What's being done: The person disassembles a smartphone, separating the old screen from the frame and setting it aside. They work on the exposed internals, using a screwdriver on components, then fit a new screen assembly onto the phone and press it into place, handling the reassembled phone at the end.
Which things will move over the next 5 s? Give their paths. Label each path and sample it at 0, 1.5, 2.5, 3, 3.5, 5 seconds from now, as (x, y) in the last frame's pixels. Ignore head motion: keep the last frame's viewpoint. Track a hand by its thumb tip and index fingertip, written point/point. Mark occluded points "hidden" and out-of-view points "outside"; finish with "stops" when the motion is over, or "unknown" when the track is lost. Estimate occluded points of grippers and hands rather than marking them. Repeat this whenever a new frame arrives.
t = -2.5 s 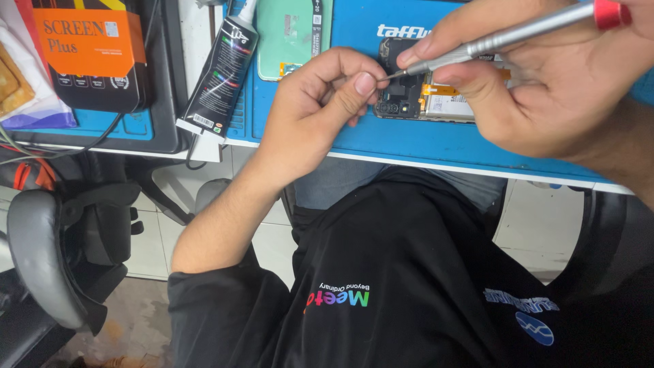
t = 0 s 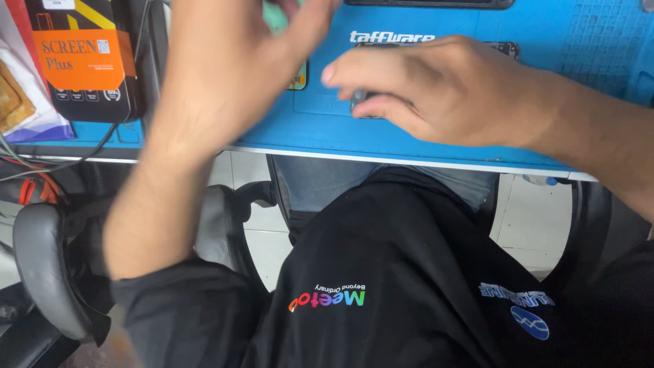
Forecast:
silver precision screwdriver with red cap: (359, 97) (433, 83) (395, 128) (420, 97) (413, 114) (387, 14)
right hand: (355, 116)/(333, 75) (417, 102)/(424, 48) (386, 151)/(362, 149) (393, 125)/(386, 78) (406, 112)/(392, 91) (400, 32)/(404, 24)

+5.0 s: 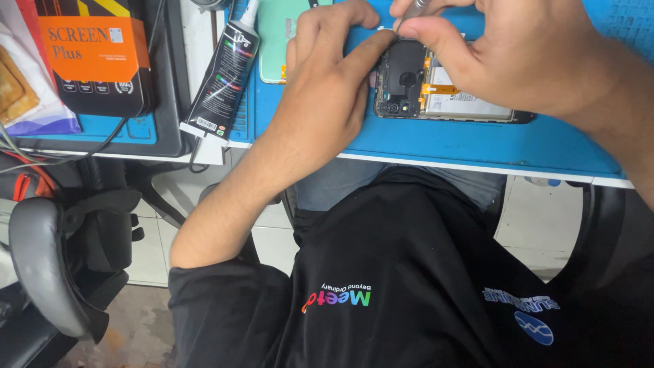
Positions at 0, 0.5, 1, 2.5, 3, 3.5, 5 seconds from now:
silver precision screwdriver with red cap: (413, 10) (414, 7) (415, 4) hidden hidden hidden (469, 13)
left hand: (367, 75)/(389, 38) (371, 98)/(367, 63) (368, 101)/(370, 69) unknown
right hand: (426, 29)/(430, 21) (418, 39)/(431, 12) (407, 28)/(423, 15) (616, 103)/(641, 78) (552, 60)/(572, 32) unknown

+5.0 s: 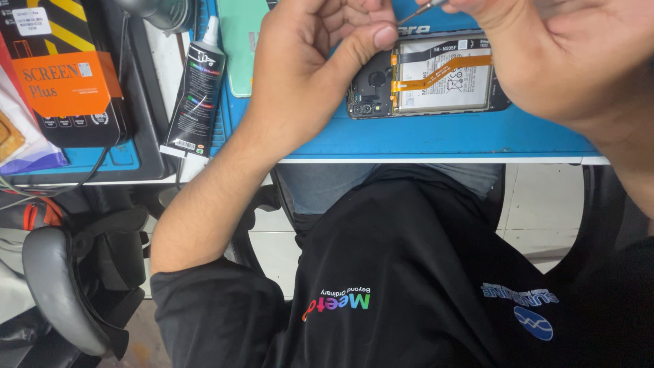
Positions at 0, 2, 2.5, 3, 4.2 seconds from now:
silver precision screwdriver with red cap: (431, 5) (423, 44) (428, 39) (425, 23) (415, 31)
right hand: (443, 62)/(455, 43) (428, 68)/(421, 29) (412, 65)/(416, 23) (413, 50)/(411, 35) (388, 65)/(396, 44)

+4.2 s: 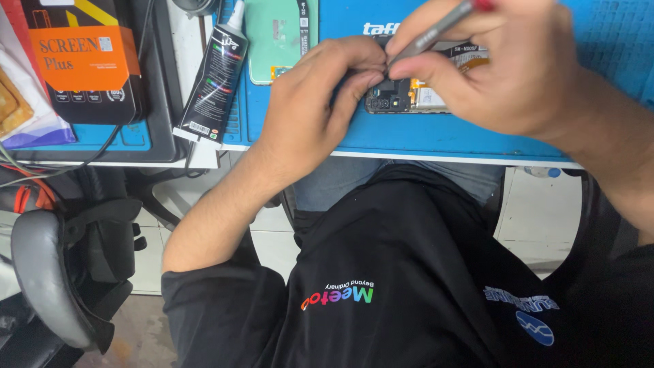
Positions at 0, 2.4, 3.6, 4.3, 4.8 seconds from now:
silver precision screwdriver with red cap: (437, 31) (431, 0) outside (391, 18) (385, 5)
left hand: (372, 73)/(367, 61) outside (361, 57)/(363, 11) (344, 66)/(349, 4) (304, 64)/(320, 38)
right hand: (408, 62)/(418, 42) (401, 41)/outside (420, 23)/(420, 10) (392, 39)/(374, 9) (388, 48)/(397, 11)

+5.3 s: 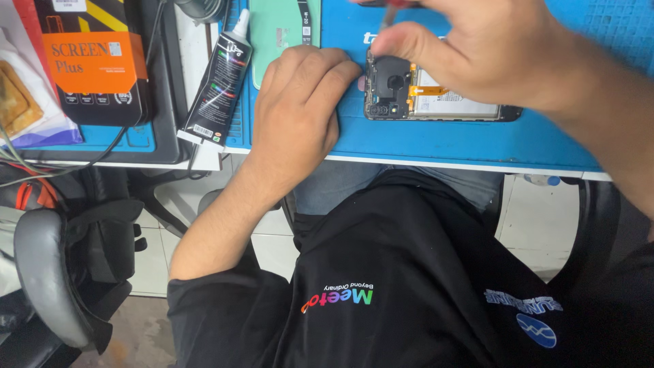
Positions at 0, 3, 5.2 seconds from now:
silver precision screwdriver with red cap: (390, 14) hidden (626, 7)
right hand: (394, 47)/(403, 18) (459, 3)/outside unknown

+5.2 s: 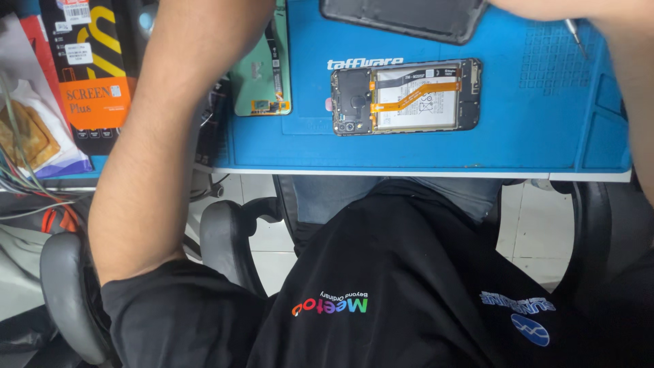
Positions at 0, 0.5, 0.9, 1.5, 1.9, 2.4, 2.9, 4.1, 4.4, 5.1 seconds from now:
black phone back cover: hidden (442, 28) (444, 50) (388, 48) (372, 59) (357, 50) (343, 44) (343, 44) (343, 44) (372, 29)

